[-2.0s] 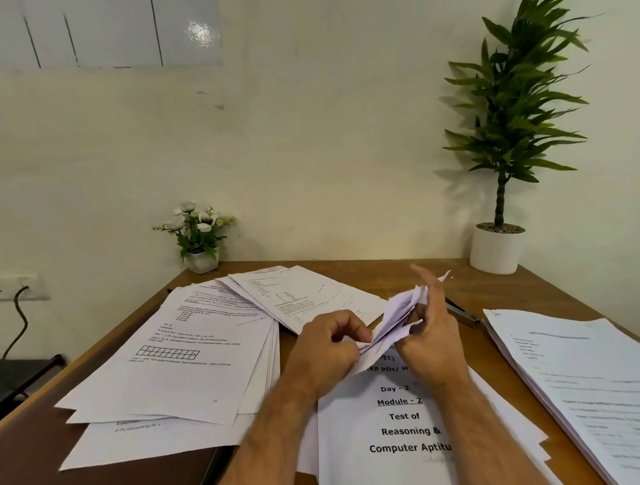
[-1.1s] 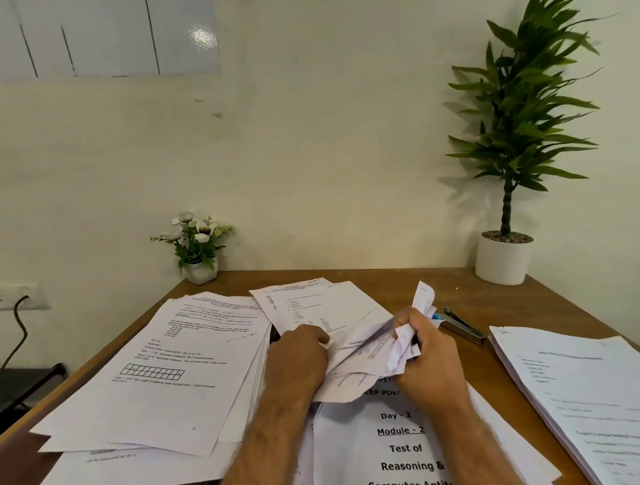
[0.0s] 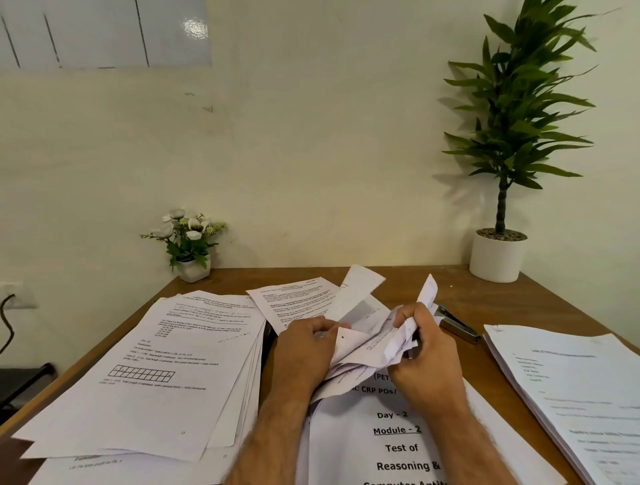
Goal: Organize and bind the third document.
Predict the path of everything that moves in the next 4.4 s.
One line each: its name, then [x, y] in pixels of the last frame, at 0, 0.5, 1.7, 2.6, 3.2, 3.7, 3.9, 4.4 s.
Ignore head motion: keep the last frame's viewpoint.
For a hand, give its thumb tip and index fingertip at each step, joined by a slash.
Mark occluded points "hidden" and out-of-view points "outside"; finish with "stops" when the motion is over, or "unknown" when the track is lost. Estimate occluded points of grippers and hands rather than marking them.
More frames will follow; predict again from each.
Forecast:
paper stack with Pre Examination Training cover: [385, 425] [384, 425] [382, 418] [383, 360] [390, 457] [385, 465] [375, 461] [361, 461]
printed sheet with short lists: [352, 305] [343, 305] [351, 274] hidden hidden hidden hidden hidden
printed sheet with dense paragraphs: [295, 303] [293, 303] [286, 259] [297, 269] [342, 347] [344, 330] [356, 342] [311, 381]
left hand: [337, 323]/[342, 322] [302, 334]/[288, 303] [287, 286]/[278, 273] [272, 334]/[261, 286] [304, 344]/[309, 327] [296, 351]/[291, 312] [309, 360]/[322, 348] [273, 349]/[286, 339]
right hand: [381, 355]/[391, 331] [382, 356]/[381, 339] [379, 348]/[376, 312] [453, 230]/[450, 222] [381, 377]/[388, 371] [344, 395]/[358, 379] [368, 373]/[353, 370] [381, 376]/[361, 364]

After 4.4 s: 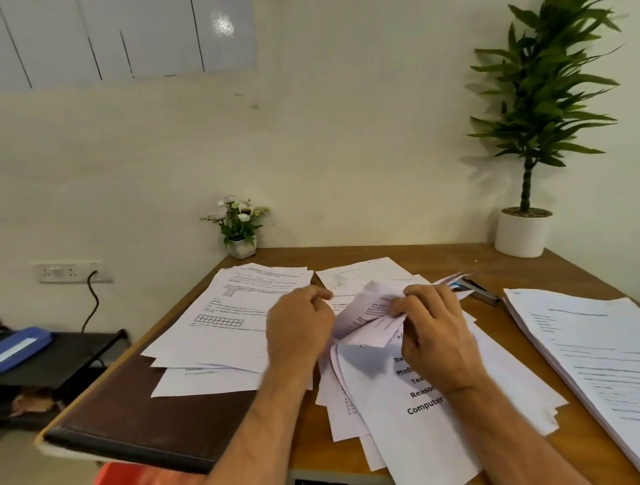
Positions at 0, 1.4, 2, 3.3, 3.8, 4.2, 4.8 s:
paper stack with Pre Examination Training cover: [395, 375] [389, 349] [394, 333] [385, 362] [386, 358] [376, 322] [364, 190]
printed sheet with grid diagram: [230, 320] [290, 317] [315, 323] [348, 288] [358, 277] stops
printed sheet with bullet checklist: hidden [251, 282] [300, 294] [311, 272] [325, 262] [323, 283] [317, 364]
printed question sheet: hidden hidden [265, 305] [276, 268] [288, 254] [300, 217] [340, 22]
left hand: [323, 298]/[332, 292] [286, 319]/[234, 300] [283, 307]/[267, 301] [288, 275]/[285, 271] [285, 256]/[293, 268] [276, 177]/[275, 172] [324, 8]/[328, 2]
right hand: [410, 315]/[394, 307] [409, 277]/[388, 263] [397, 247]/[367, 239] [385, 319]/[371, 297] [389, 312]/[372, 293] [399, 249]/[385, 244] [421, 64]/[385, 46]

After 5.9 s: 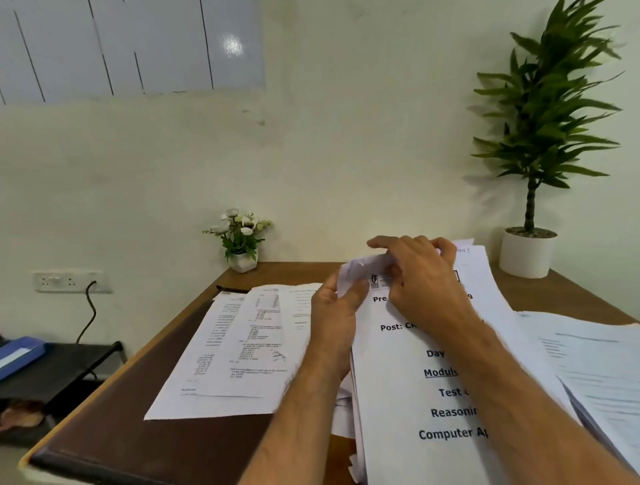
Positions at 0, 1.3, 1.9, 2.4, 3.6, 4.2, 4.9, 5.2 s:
paper stack with Pre Examination Training cover: [425, 372] [415, 394] [407, 393] [412, 399] [411, 393] [409, 304] [440, 402] [433, 409]
printed question sheet with table: [262, 345] [263, 344] [268, 342] [262, 341] [312, 300] [329, 202] [353, 328] [366, 326]
left hand: [368, 279]/[366, 264] [328, 316]/[305, 292] [331, 313]/[335, 295] [329, 297]/[331, 295] [291, 268]/[282, 280] [300, 141]/[290, 135] [372, 331]/[348, 313] [351, 334]/[372, 317]
right hand: [399, 280]/[369, 248] [398, 311]/[381, 299] [400, 319]/[382, 305] [382, 333]/[368, 311] [402, 331]/[373, 291] [442, 219]/[422, 203] [410, 313]/[394, 299] [424, 326]/[410, 319]

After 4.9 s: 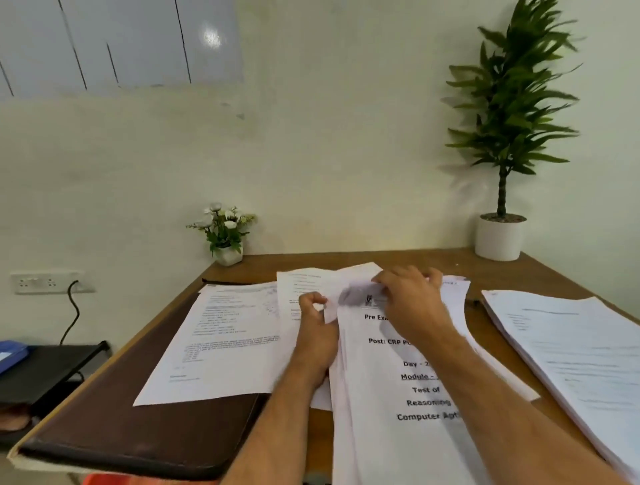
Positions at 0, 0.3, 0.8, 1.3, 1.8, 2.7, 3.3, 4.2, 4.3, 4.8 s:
paper stack with Pre Examination Training cover: [415, 375] [409, 381] [413, 383] [408, 382] [409, 385] [407, 383] [405, 383] [413, 376] [412, 374] [391, 341]
printed question sheet with table: [332, 310] [343, 306] [362, 299] [357, 294] [352, 298] hidden hidden hidden hidden hidden
printed letter sheet with handwriting: [228, 340] [228, 340] [228, 340] [228, 340] [228, 340] [237, 339] [261, 281] [327, 284] [343, 269] [309, 266]
left hand: [352, 313]/[329, 297] [332, 318]/[352, 301] [354, 301]/[371, 301] [365, 321]/[368, 302] [352, 333]/[338, 281] [271, 324]/[204, 311] [236, 224]/[233, 229] [287, 284]/[299, 277] [304, 285]/[312, 276] [324, 307]/[330, 284]
right hand: [387, 296]/[372, 283] [399, 306]/[386, 300] [394, 315]/[383, 310] [389, 308]/[376, 297] [388, 317]/[375, 308] [383, 312]/[374, 304] [390, 305]/[378, 302] [438, 299]/[432, 278] [429, 294]/[422, 278] [386, 263]/[366, 250]

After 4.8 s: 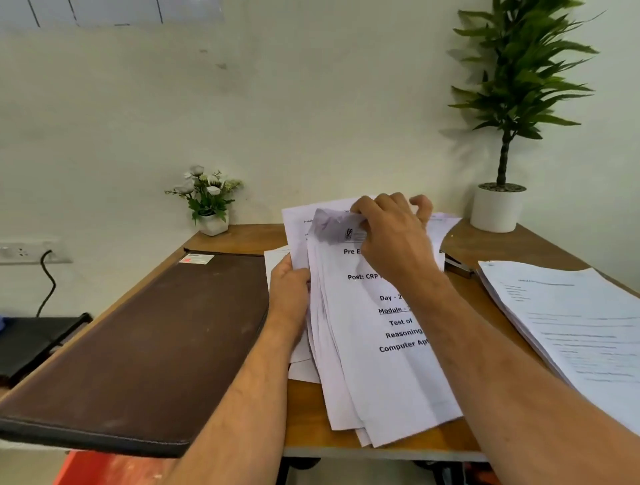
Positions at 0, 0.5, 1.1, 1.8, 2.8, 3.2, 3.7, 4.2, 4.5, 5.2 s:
paper stack with Pre Examination Training cover: [385, 312] [372, 298] [369, 302] [367, 286] [361, 279] [357, 250] [380, 252] [391, 248] [396, 252] [401, 224]
left hand: [314, 277]/[321, 252] [336, 252]/[333, 254] [321, 274]/[309, 253] [333, 278]/[336, 268] [319, 272]/[318, 258] [325, 247]/[318, 237] [343, 207]/[329, 200] [362, 149]/[352, 150] [340, 125]/[335, 125] [342, 108]/[315, 78]
right hand: [382, 230]/[361, 216] [362, 220]/[344, 207] [401, 258]/[417, 239] [405, 268]/[401, 263] [401, 274]/[396, 257] [400, 258]/[397, 241] [414, 229]/[416, 219] [442, 168]/[440, 165] [459, 157]/[457, 156] [468, 110]/[475, 102]

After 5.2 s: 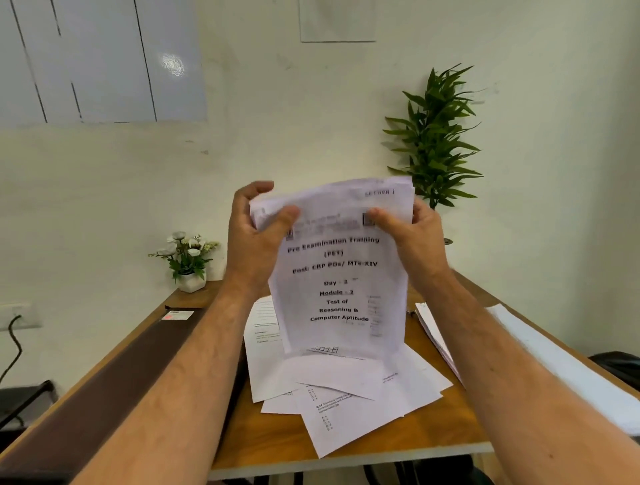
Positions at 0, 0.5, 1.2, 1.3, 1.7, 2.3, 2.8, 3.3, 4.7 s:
paper stack with Pre Examination Training cover: [337, 282] [330, 305] [330, 296] [329, 287] [315, 290] [296, 300] [300, 312] [336, 328] [338, 292]
left hand: [293, 211]/[276, 192] [296, 247]/[299, 246] [304, 271]/[304, 271] [301, 258]/[301, 261] [283, 264]/[286, 267] [260, 290]/[256, 292] [267, 311]/[266, 312] [250, 326]/[260, 321] [279, 316]/[279, 299]
right hand: [371, 210]/[377, 203] [358, 253]/[365, 243] [353, 281]/[358, 273] [351, 268]/[356, 261] [349, 318]/[351, 310] [377, 308]/[369, 305] [356, 316]/[358, 305] [385, 309]/[387, 306] [385, 295]/[385, 280]

